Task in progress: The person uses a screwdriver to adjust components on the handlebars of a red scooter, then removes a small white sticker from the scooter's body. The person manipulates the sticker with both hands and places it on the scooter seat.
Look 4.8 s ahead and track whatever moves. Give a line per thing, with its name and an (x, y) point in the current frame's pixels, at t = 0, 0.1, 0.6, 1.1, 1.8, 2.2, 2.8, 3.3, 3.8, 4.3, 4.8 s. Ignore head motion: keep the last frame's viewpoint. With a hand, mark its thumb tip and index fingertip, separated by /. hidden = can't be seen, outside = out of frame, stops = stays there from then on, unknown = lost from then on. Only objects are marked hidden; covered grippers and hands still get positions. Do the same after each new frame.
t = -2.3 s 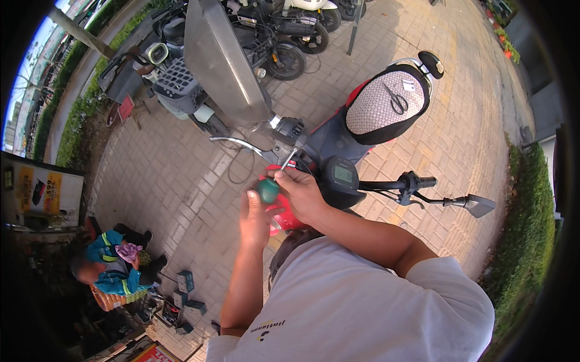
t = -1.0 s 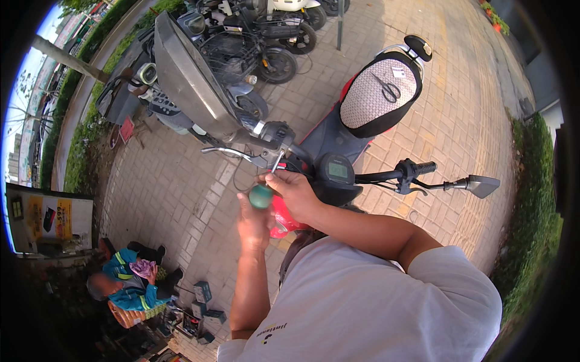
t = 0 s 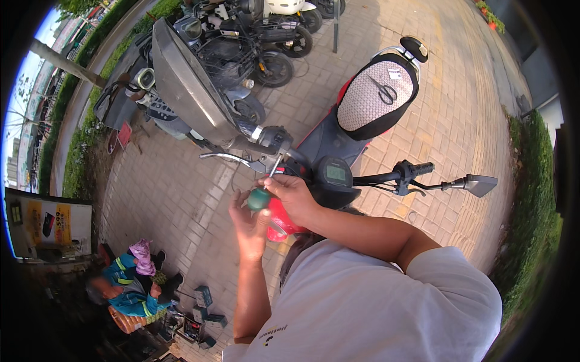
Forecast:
green-handled screwdriver: (263, 192) (263, 191) (255, 199) (253, 210) (241, 219) (240, 234) (254, 224) (247, 227) (251, 216) (259, 204) (270, 197)
left hand: (250, 203)/(244, 189) (251, 203)/(243, 190) (235, 205)/(250, 202) (228, 213)/(246, 211) (219, 220)/(228, 211) (213, 231)/(216, 233) (234, 231)/(241, 216) (224, 231)/(231, 219) (232, 221)/(244, 213) (236, 206)/(259, 201) (249, 199)/(273, 200)
right hand: (267, 181)/(258, 184) (266, 181)/(258, 183) (259, 185)/(251, 190) (258, 192)/(248, 200) (253, 204)/(240, 202) (253, 213)/(239, 208) (259, 209)/(251, 203) (253, 207)/(241, 206) (258, 197)/(243, 200) (265, 187)/(253, 193) (274, 178)/(265, 185)

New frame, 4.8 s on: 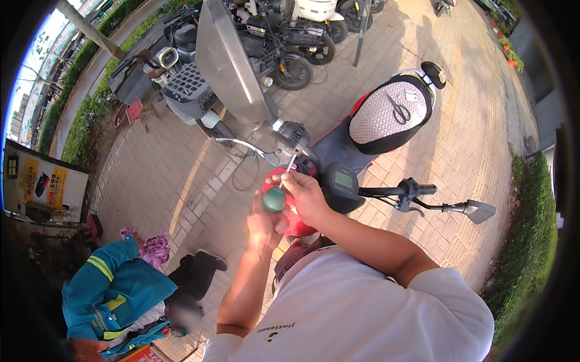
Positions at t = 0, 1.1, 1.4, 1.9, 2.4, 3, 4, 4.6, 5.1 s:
green-handled screwdriver: (277, 193) (268, 189) (269, 194) (274, 215) (275, 208) (257, 229) (266, 200) (272, 190) (280, 187)
left hand: (255, 192)/(279, 197) (245, 182)/(268, 188) (241, 181)/(252, 179) (265, 162)/(293, 133) (277, 166)/(295, 135) (291, 171)/(329, 130) (305, 139)/(336, 113) (296, 143)/(329, 139) (290, 151)/(320, 151)
right hand: (285, 175)/(274, 181) (281, 175)/(268, 177) (279, 181)/(268, 184) (265, 212)/(278, 200) (261, 205)/(286, 198) (248, 221)/(267, 225) (255, 190)/(274, 205) (264, 183)/(281, 197) (271, 179)/(284, 192)

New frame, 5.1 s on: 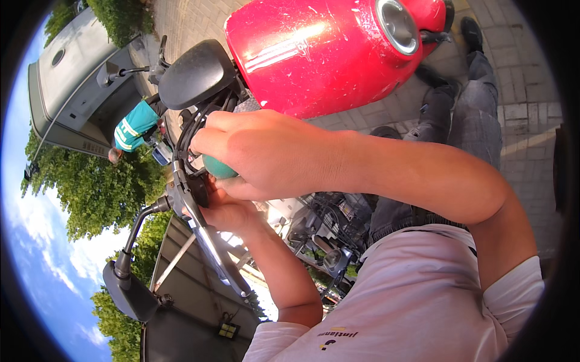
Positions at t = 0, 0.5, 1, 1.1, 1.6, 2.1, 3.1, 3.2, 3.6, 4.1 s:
green-handled screwdriver: (216, 167) (200, 154) (239, 166) (246, 167) (253, 142) (248, 132) (256, 93) (260, 90) (259, 103) (254, 142)
left hand: (182, 211)/(187, 170) (193, 199)/(196, 170) (223, 194)/(225, 166) (223, 186)/(224, 161) (215, 182)/(208, 169) (227, 166)/(216, 155) (196, 181)/(186, 148) (198, 175)/(191, 145) (198, 151)/(201, 134) (215, 162)/(212, 151)
right hand: (227, 184)/(214, 155) (205, 190)/(223, 173) (225, 190)/(237, 173) (228, 179)/(238, 172) (266, 154)/(243, 136) (251, 145)/(236, 125) (226, 83)/(232, 74) (229, 78)/(235, 73) (232, 98)/(235, 84) (238, 133)/(240, 119)

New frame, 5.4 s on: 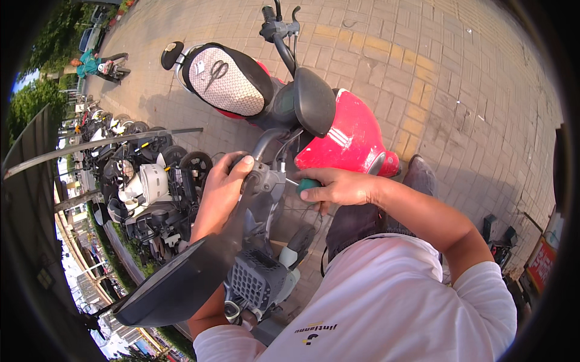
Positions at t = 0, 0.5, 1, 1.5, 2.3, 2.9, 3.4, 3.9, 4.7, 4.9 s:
green-handled screwdriver: (304, 187) (304, 201) (308, 199) (316, 207) (310, 209) (302, 204) (323, 174) (300, 187) (259, 154) (257, 145)
left hand: (247, 158)/(250, 159) (243, 169)/(241, 172) (241, 171)/(241, 177) (241, 178)/(241, 185) (235, 175)/(239, 182) (235, 175)/(238, 182) (240, 158)/(241, 170) (252, 170)/(250, 179) (199, 193)/(206, 198) (277, 213)/(280, 208)
right hand: (301, 198)/(296, 183) (309, 209)/(297, 207) (312, 213)/(296, 200) (324, 215)/(307, 213) (318, 220)/(299, 211) (309, 219)/(301, 211) (320, 192)/(299, 175) (308, 201)/(278, 185) (268, 165)/(248, 155) (270, 159)/(260, 152)

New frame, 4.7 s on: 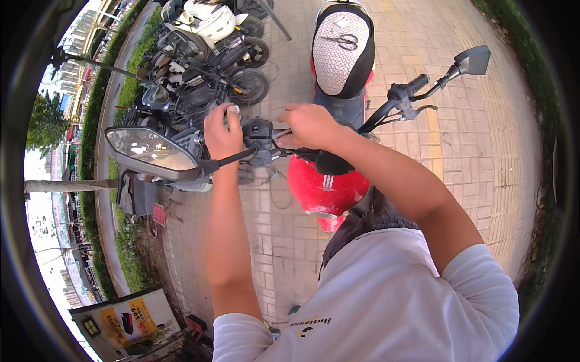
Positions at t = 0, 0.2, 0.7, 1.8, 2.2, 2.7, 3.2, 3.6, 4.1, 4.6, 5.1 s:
green-handled screwdriver: (288, 132) (294, 127) (294, 126) (257, 113) (302, 116) (419, 164) (453, 95) (292, 128) (270, 122) (292, 119) (300, 183)
left hand: (231, 106)/(231, 111) (250, 168)/(255, 166) (247, 148)/(253, 144) (237, 152)/(247, 138) (234, 153)/(247, 138) (246, 159)/(256, 144) (251, 166)/(257, 154) (255, 164)/(261, 152) (254, 158)/(263, 144) (274, 163)/(275, 157) (313, 191)/(291, 191)
right hand: (282, 144)/(282, 123) (288, 144)/(290, 131) (285, 139)/(285, 129) (257, 139)/(260, 130) (293, 124)/(300, 123) (404, 151)/(404, 160) (449, 120)/(440, 116) (291, 148)/(255, 127) (282, 140)/(246, 136) (286, 141)/(273, 122) (286, 170)/(289, 184)

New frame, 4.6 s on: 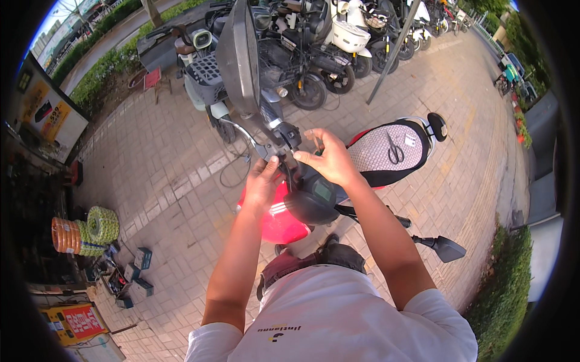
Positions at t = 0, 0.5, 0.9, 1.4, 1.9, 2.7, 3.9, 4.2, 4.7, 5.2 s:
green-handled screwdriver: (318, 151) (270, 188) (260, 177) (260, 175) (261, 174) (260, 172) (252, 187) (260, 184) (272, 185) (273, 184)
left hand: (274, 157)/(277, 154) (271, 202)/(257, 184) (260, 191)/(248, 175) (261, 187)/(250, 172) (242, 168)/(255, 171) (240, 166)/(253, 169) (250, 195)/(251, 181) (266, 199)/(253, 176) (279, 202)/(262, 176) (280, 202)/(262, 175)
right hand: (298, 157)/(306, 137) (274, 171)/(263, 179) (271, 162)/(263, 165) (274, 160)/(264, 162) (271, 160)/(263, 162) (271, 159)/(262, 163) (308, 118)/(309, 108) (318, 116)/(318, 102) (330, 114)/(323, 100) (322, 116)/(326, 99)

